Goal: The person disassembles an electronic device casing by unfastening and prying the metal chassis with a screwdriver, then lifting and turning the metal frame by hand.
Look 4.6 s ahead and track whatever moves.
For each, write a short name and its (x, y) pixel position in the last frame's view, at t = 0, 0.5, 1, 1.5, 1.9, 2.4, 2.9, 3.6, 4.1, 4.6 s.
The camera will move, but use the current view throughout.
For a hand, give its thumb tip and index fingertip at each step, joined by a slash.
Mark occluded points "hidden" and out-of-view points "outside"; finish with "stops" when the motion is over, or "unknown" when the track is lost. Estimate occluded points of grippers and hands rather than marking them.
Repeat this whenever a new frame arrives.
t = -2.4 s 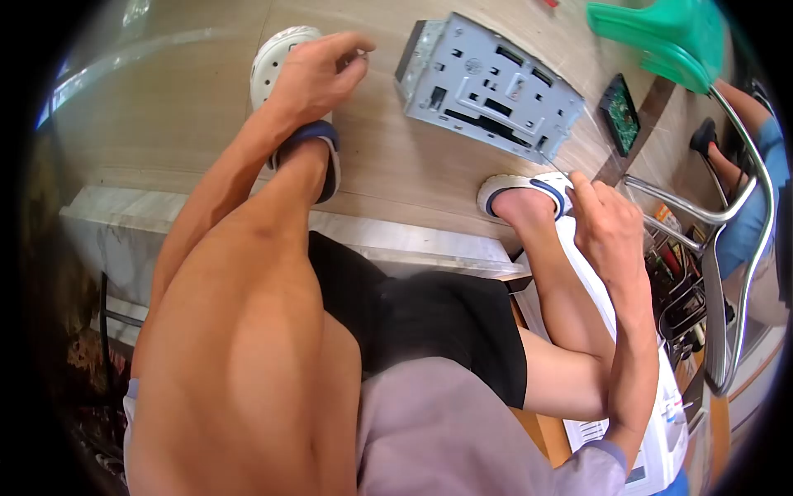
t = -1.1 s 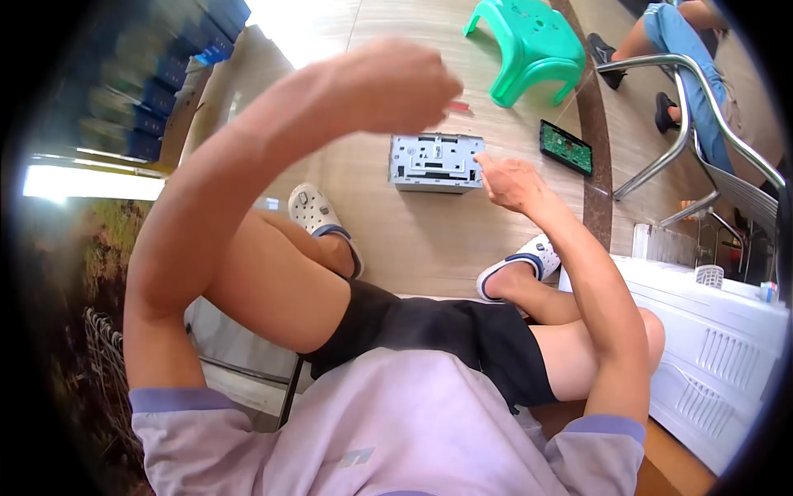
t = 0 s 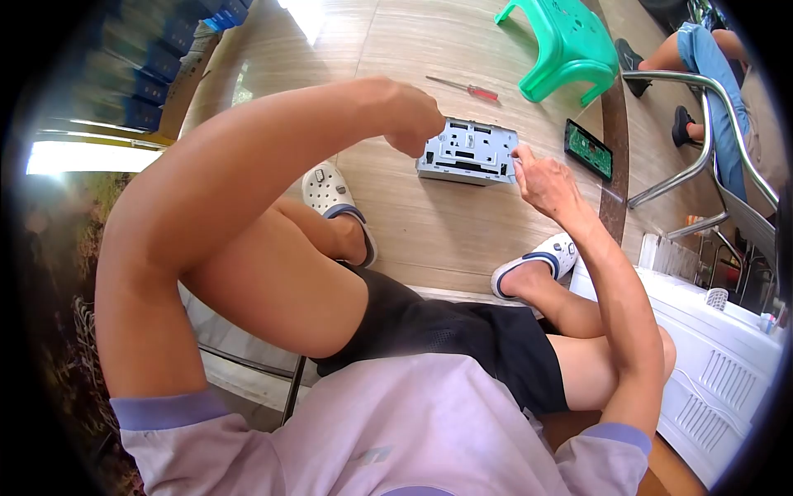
screwdriver with green and black handle: (520, 171) (523, 173) (522, 170) (524, 184) (529, 181) (527, 188) (534, 181) (563, 180) stops
left hand: (414, 151)/(412, 139) (416, 154)/(412, 144) (437, 143)/(433, 138) (428, 142)/(424, 135) (445, 154)/(444, 139) (425, 159)/(425, 143) (426, 161)/(431, 144) (421, 158)/(419, 142) stops
right hand: (517, 169)/(520, 154) (524, 169)/(526, 155) (520, 164)/(522, 154) (522, 191)/(523, 181) (526, 184)/(532, 181) (525, 192)/(524, 183) (532, 189)/(535, 187) (569, 188)/(567, 189) stops

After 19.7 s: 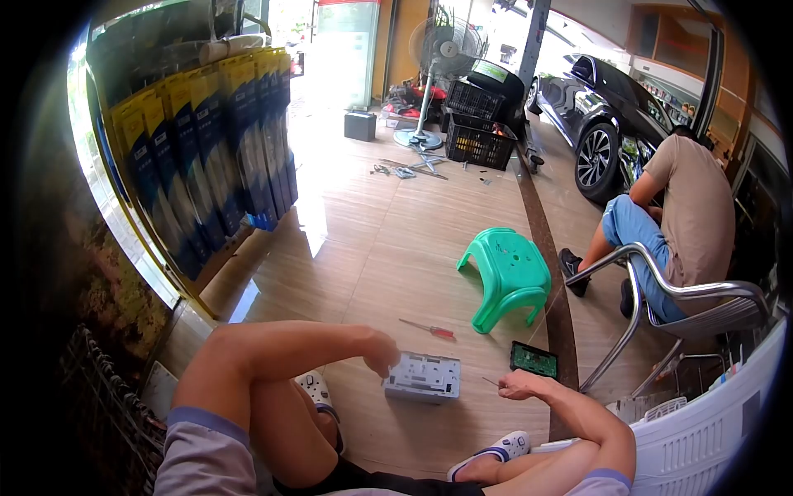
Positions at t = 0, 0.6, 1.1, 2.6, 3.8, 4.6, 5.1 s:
screwdriver with green and black handle: (499, 386) (501, 386) (501, 385) (501, 387) (502, 384) (482, 390) (471, 386)
right hand: (503, 393)/(503, 392) (503, 393)/(503, 392) (503, 393)/(503, 392) (502, 394)/(503, 392) (502, 392)/(502, 392) (480, 393)/(483, 385) (469, 389)/(469, 384)

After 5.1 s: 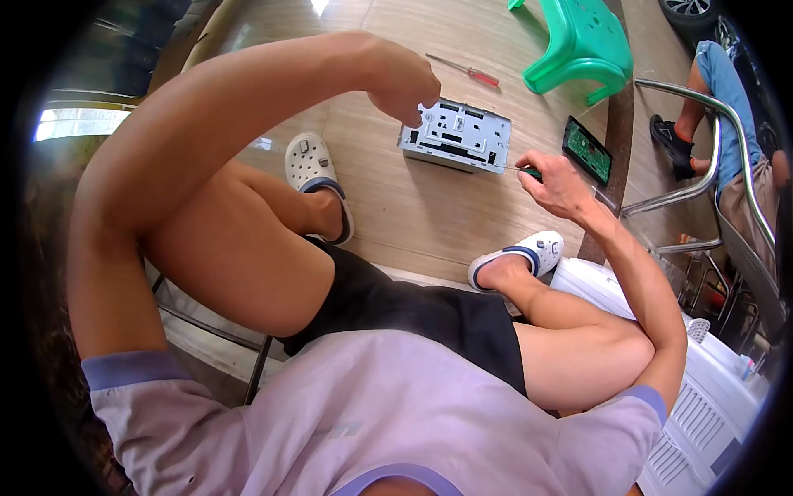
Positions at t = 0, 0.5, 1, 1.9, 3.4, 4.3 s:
right hand: (524, 175)/(524, 165) (525, 173)/(525, 163) (521, 172)/(522, 164) (510, 160)/(508, 148) (509, 166)/(505, 145) (512, 165)/(503, 140)

